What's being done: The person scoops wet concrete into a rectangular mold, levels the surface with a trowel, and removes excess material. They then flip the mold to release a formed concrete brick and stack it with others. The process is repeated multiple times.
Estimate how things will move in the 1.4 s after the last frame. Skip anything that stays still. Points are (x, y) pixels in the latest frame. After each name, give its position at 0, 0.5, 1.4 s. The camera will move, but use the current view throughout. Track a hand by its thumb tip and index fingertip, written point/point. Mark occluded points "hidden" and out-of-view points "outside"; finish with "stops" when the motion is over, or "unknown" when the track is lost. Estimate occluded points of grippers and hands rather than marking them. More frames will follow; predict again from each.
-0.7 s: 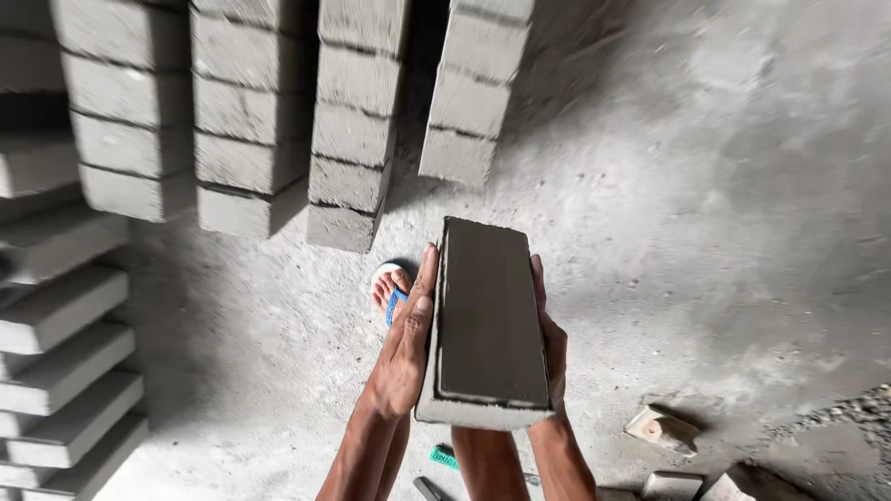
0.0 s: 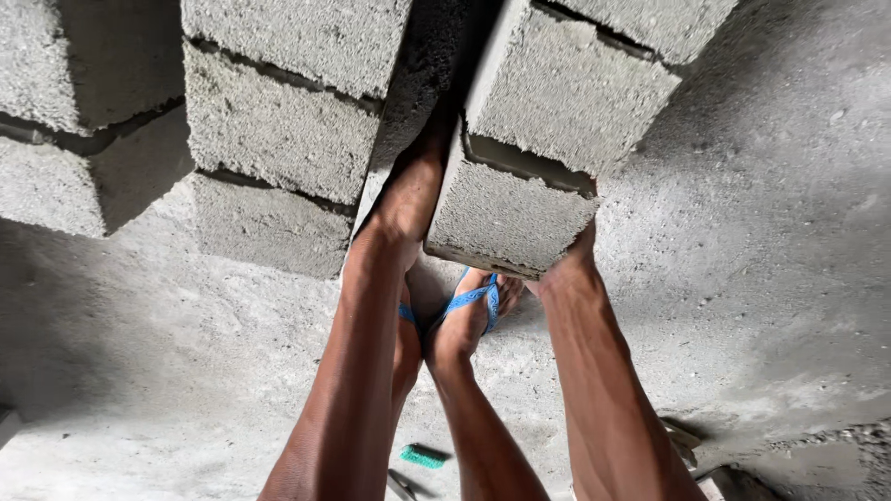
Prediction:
dark rectangular base plate: (482, 263) (470, 261) outside
left hand: (448, 119)/(468, 107) (424, 116)/(449, 118) outside
right hand: (568, 197)/(532, 186) (561, 195)/(521, 189) outside

